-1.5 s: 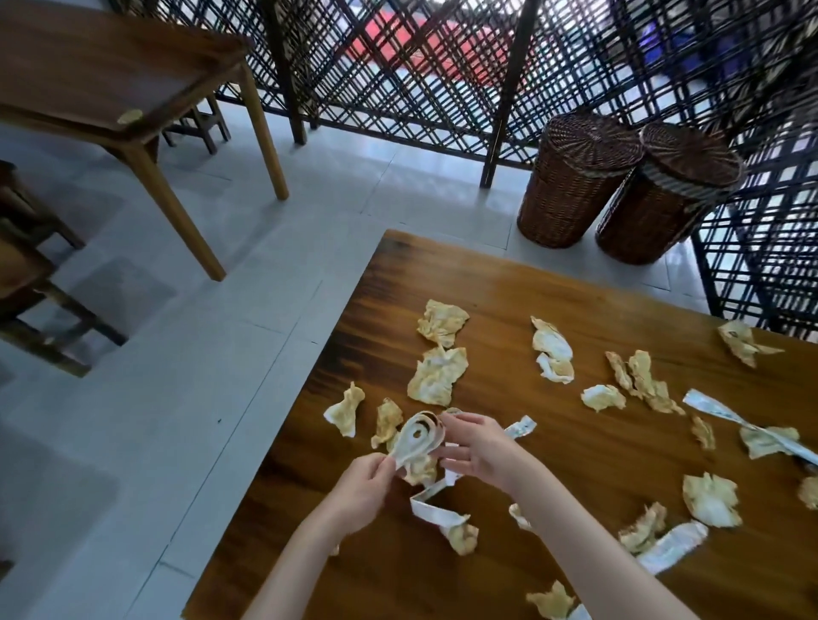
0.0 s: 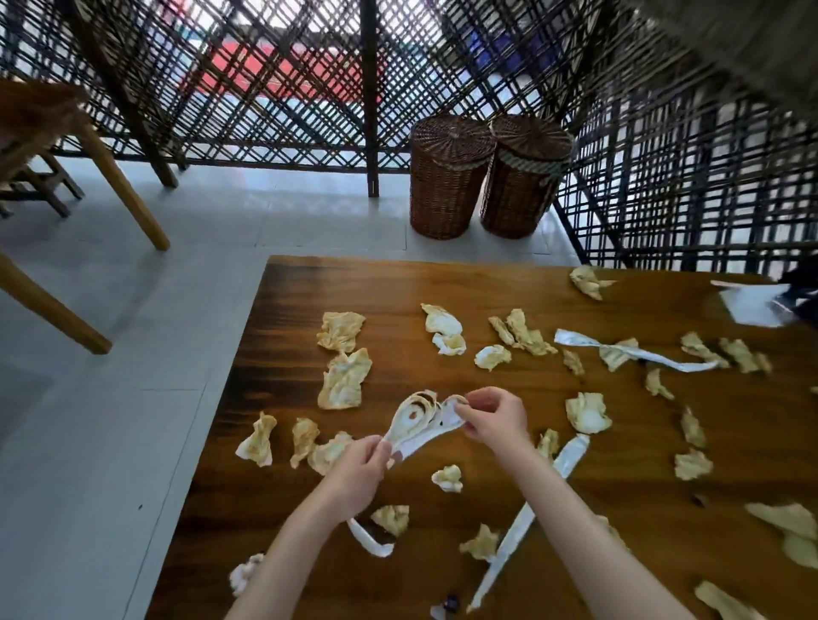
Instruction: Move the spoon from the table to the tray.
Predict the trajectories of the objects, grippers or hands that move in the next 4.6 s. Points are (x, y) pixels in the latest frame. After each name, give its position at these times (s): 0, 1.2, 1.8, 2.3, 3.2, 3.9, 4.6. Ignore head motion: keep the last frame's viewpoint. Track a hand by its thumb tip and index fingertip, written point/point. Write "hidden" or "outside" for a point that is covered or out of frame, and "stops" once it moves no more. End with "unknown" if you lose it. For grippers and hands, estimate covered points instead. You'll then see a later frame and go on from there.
stack of white ceramic spoons: (421, 421) outside outside outside outside outside outside
left hand: (390, 434)/(399, 457) outside outside outside outside outside outside
right hand: (454, 403)/(462, 397) outside outside outside outside outside outside

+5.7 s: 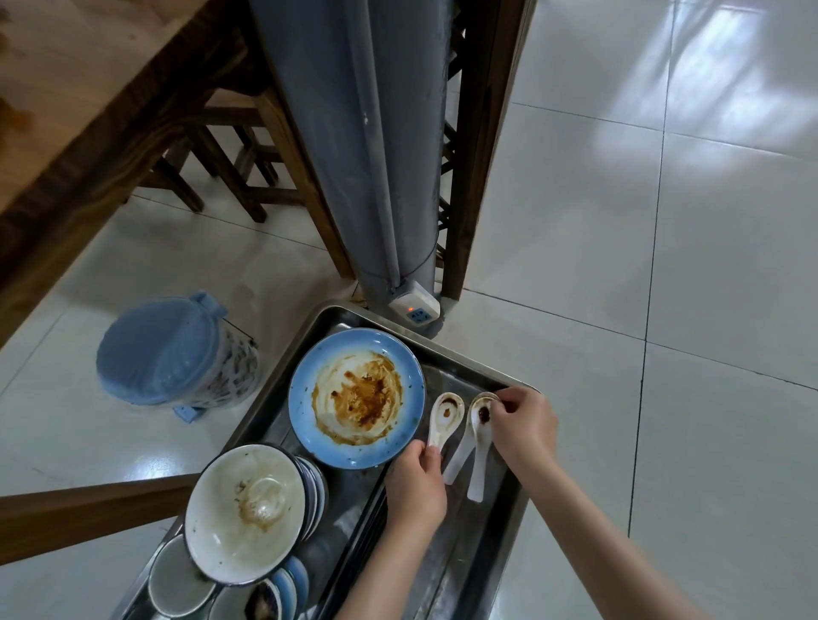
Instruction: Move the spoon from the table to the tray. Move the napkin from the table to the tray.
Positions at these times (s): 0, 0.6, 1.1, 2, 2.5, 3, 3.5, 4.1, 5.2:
stack of white ceramic spoons: (463, 428) (455, 420) (454, 420) (449, 421) (451, 423) (447, 434) (447, 434) (447, 434) hidden
left hand: (428, 438)/(437, 464) (427, 459)/(435, 445) (425, 459)/(421, 441) (424, 456)/(421, 447) (421, 461)/(417, 449) (410, 472)/(401, 465) (208, 550)/(211, 461) unknown
right hand: (501, 399)/(494, 392) (486, 396)/(485, 389) (485, 402)/(487, 387) (472, 396)/(488, 387) (479, 402)/(491, 395) (486, 403)/(504, 392) (316, 481)/(389, 394) unknown

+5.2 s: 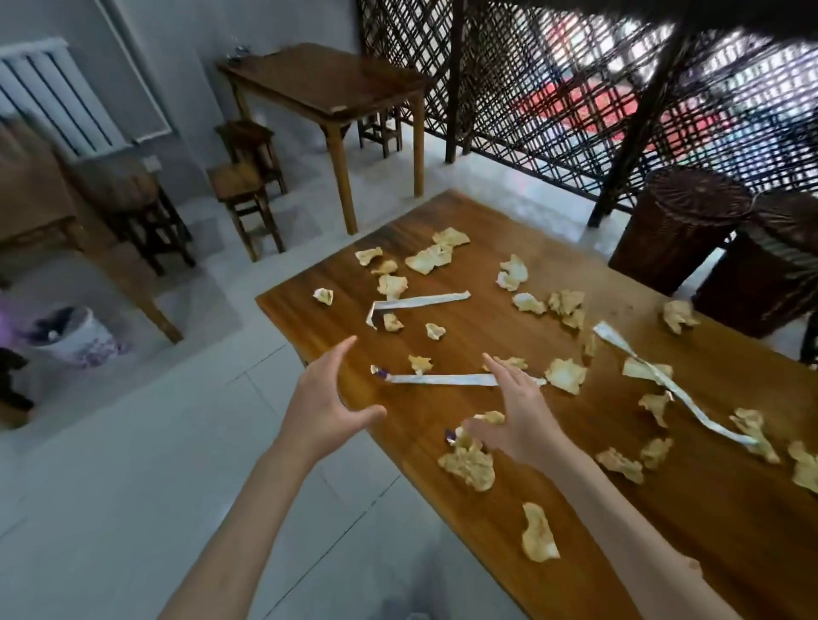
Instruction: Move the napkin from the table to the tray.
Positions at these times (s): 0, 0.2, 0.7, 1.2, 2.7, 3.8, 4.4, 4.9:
wad of stained napkins: (385, 267) (385, 267) (385, 267) (385, 267) (385, 269) (436, 268) (452, 251) (458, 255)
white paper chopstick wrapper: (417, 302) (417, 302) (417, 302) (417, 302) (458, 283) (482, 281) (515, 278) (502, 274)
left hand: (391, 406)/(355, 334) (360, 347)/(332, 289) (342, 287)/(345, 249) (335, 305)/(350, 277) (391, 278)/(393, 251) (434, 270)/(441, 253) (453, 252)/(460, 232) (449, 248)/(464, 240)
right hand: (459, 417)/(483, 351) (416, 365)/(437, 309) (359, 313)/(391, 267) (366, 316)/(387, 285) (429, 289)/(425, 283) (455, 288)/(452, 281) (486, 277)/(484, 272) (497, 273)/(517, 257)

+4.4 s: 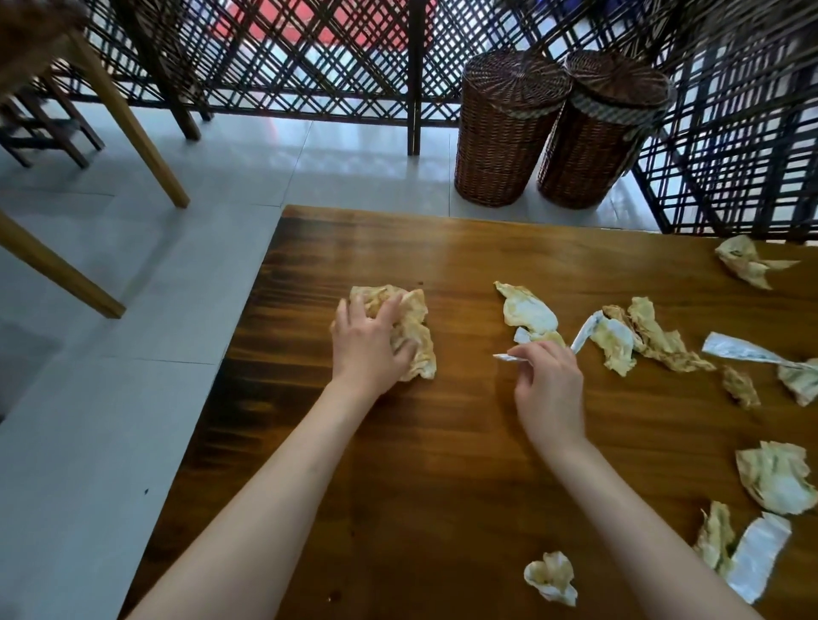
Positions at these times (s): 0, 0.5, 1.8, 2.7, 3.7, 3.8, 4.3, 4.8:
wad of stained napkins: (396, 327) (409, 326) (521, 359) (542, 388) outside outside (615, 619) (621, 614)
white paper chopstick wrapper: (578, 340) (512, 325) hidden (606, 364) (685, 553) (684, 559) (685, 547) (734, 515)
wad of yellow and white napkins: (529, 314) (519, 305) (623, 327) (592, 347) (667, 507) (666, 509) (666, 507) (717, 474)
long white paper wrapper: (757, 557) (757, 557) (757, 557) (757, 557) (757, 557) (757, 557) outside outside
left hand: (410, 336)/(395, 289) (394, 329)/(410, 299) (516, 363)/(525, 333) (535, 394)/(543, 360) outside/(600, 544) outside/(600, 546) outside/(615, 555) outside/(623, 560)
right hand: (524, 363)/(510, 354) (510, 332)/(526, 288) (642, 326)/(652, 309) (615, 358)/(600, 339) (656, 545)/(683, 486) (647, 554)/(677, 494) (669, 539)/(669, 499) (713, 507)/(725, 467)

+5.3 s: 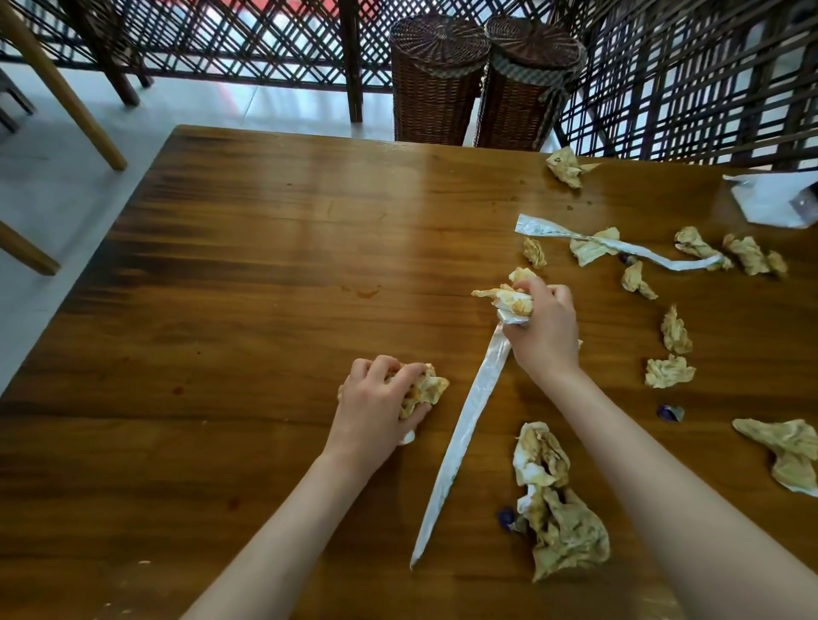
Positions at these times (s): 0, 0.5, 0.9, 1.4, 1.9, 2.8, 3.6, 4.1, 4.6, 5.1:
wad of stained napkins: (417, 387) (437, 355) (474, 326) (595, 328) outside outside outside outside outside outside
white paper chopstick wrapper: (513, 317) (526, 313) (537, 317) (715, 346) outside outside outside outside outside outside
wad of yellow and white napkins: (513, 298) (524, 296) (518, 306) (664, 324) outside outside outside outside outside outside
left hand: (425, 404)/(421, 364) (434, 368)/(430, 335) (471, 332)/(467, 302) (588, 332)/(573, 295) outside outside outside outside outside outside
right hand: (506, 319)/(512, 284) (522, 315)/(531, 282) (536, 310)/(523, 289) (709, 340)/(699, 302) outside outside outside outside outside outside

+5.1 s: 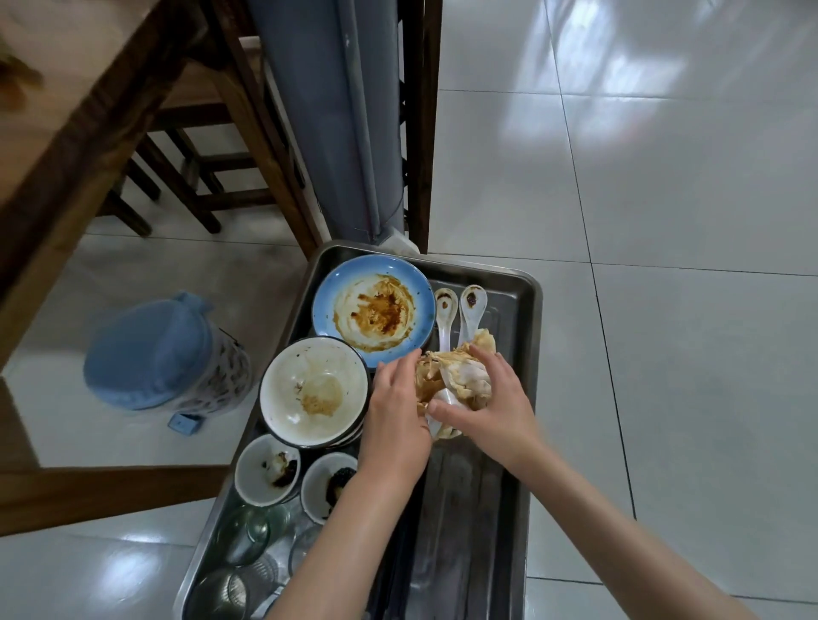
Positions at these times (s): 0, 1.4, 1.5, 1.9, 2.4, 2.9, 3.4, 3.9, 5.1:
wad of stained napkins: (432, 386) (402, 421) stops
white paper chopstick wrapper: (445, 403) outside outside hidden hidden hidden hidden hidden hidden
wad of yellow and white napkins: (467, 372) (495, 382) stops

